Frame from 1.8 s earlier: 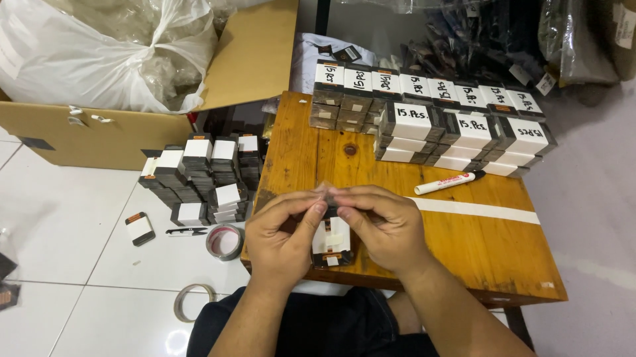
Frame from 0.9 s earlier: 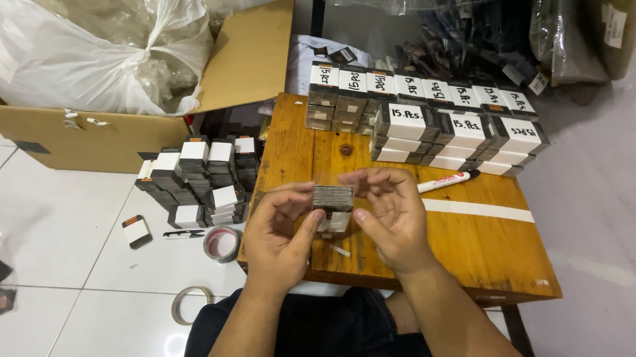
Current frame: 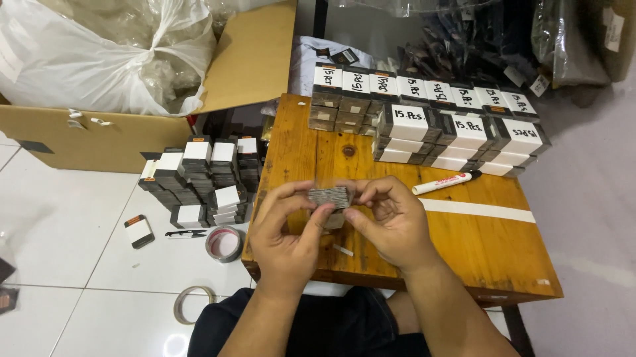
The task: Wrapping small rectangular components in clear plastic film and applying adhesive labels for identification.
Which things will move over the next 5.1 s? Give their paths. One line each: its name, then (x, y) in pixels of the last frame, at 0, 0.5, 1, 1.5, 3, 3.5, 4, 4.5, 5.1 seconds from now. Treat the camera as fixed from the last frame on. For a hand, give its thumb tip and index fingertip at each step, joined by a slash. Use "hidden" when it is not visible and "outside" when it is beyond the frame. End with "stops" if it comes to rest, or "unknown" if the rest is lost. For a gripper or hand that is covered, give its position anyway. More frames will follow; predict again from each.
stack of small cards in clear plastic film: (329, 206) (332, 208) (333, 207) (336, 207) (341, 211) (342, 212) stops
left hand: (331, 203)/(315, 207) (323, 216)/(327, 202) (327, 214)/(331, 203) (326, 214)/(332, 200) (333, 215)/(339, 205) (333, 221)/(332, 216) (331, 213)/(333, 210) (334, 212)/(330, 209) (338, 214)/(321, 191)
right hand: (343, 214)/(362, 202) (350, 215)/(347, 200) (351, 213)/(340, 196) (354, 214)/(354, 192) (353, 218)/(342, 202) (350, 223)/(346, 205) (356, 215)/(341, 203) (348, 211)/(357, 171) (347, 213)/(348, 186)

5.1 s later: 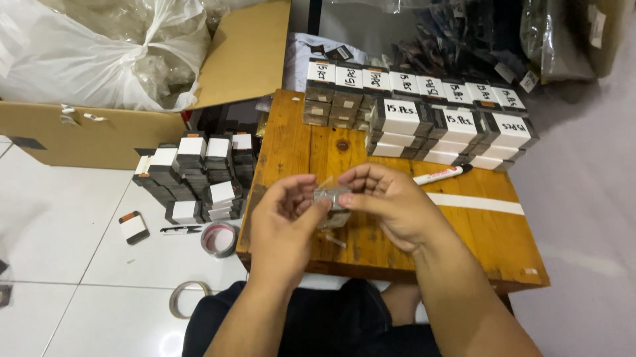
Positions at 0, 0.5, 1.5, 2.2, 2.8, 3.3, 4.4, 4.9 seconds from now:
stack of small cards in clear plastic film: (333, 206) (336, 212) (336, 225) (337, 219) (340, 221) stops
left hand: (330, 203)/(315, 181) (342, 199)/(337, 190) (341, 204)/(340, 194) (336, 201)/(336, 195) (337, 203)/(337, 195) (332, 202)/(332, 196) (338, 208)/(336, 205) (334, 208)/(334, 203)
right hand: (340, 202)/(341, 177) (342, 200)/(341, 178) (339, 206)/(345, 192) (349, 219)/(344, 195) (346, 212)/(346, 199) (346, 203)/(346, 194) (356, 222)/(346, 200) (345, 210)/(345, 198)

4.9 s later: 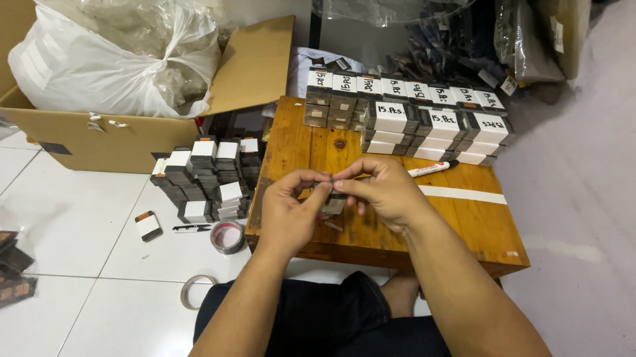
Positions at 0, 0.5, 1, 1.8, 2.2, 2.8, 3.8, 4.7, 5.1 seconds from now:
left hand: (326, 186)/(326, 181) (337, 192)/(327, 179) stops
right hand: (336, 188)/(336, 179) (333, 181)/(335, 175) (339, 193)/(335, 178) (339, 190)/(336, 182) (334, 201)/(336, 185) stops

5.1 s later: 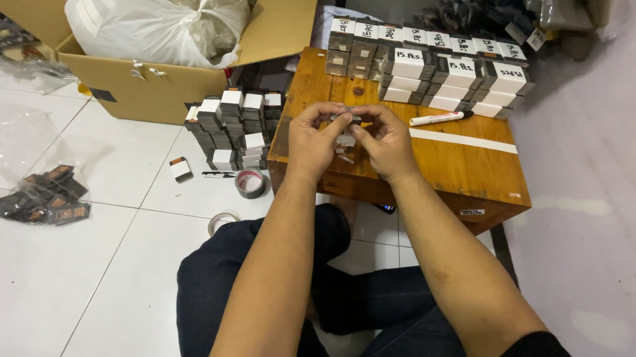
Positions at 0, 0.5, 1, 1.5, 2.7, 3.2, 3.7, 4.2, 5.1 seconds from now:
stack of small cards in clear plastic film: (345, 131) (346, 132) (346, 131) (345, 129) (344, 108) (345, 116) stops
left hand: (351, 116)/(346, 111) (352, 117)/(347, 113) (352, 118)/(345, 113) (352, 117)/(345, 110) (343, 105)/(339, 92) (344, 110)/(342, 104) stops
right hand: (349, 126)/(353, 109) (349, 126)/(353, 110) (349, 126)/(353, 109) (350, 125)/(354, 107) (354, 106)/(352, 87) (348, 113)/(349, 103) (363, 107)/(374, 95) (353, 125)/(354, 115) (370, 112)/(369, 110)

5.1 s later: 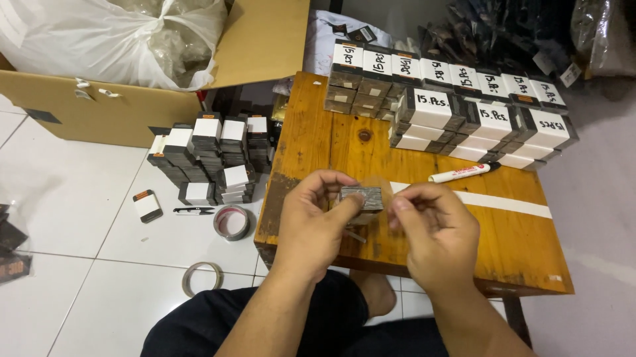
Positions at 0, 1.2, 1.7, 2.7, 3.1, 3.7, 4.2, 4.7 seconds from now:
stack of small cards in clear plastic film: (362, 202) (366, 205) (366, 204) (374, 203) (373, 202) (374, 204) (374, 204) (371, 209)
left hand: (362, 196)/(357, 184) (367, 196)/(374, 193) (365, 216)/(378, 196) (382, 208)/(386, 205) (380, 205)/(382, 205) (380, 202)/(379, 201) (378, 200)/(379, 199) (376, 207)/(375, 193)
right hand: (397, 204)/(395, 201) (391, 218)/(374, 205) (381, 210)/(377, 206) (399, 213)/(401, 197) (391, 207)/(397, 194) (387, 224)/(386, 204) (383, 208)/(393, 185) (380, 209)/(379, 191)

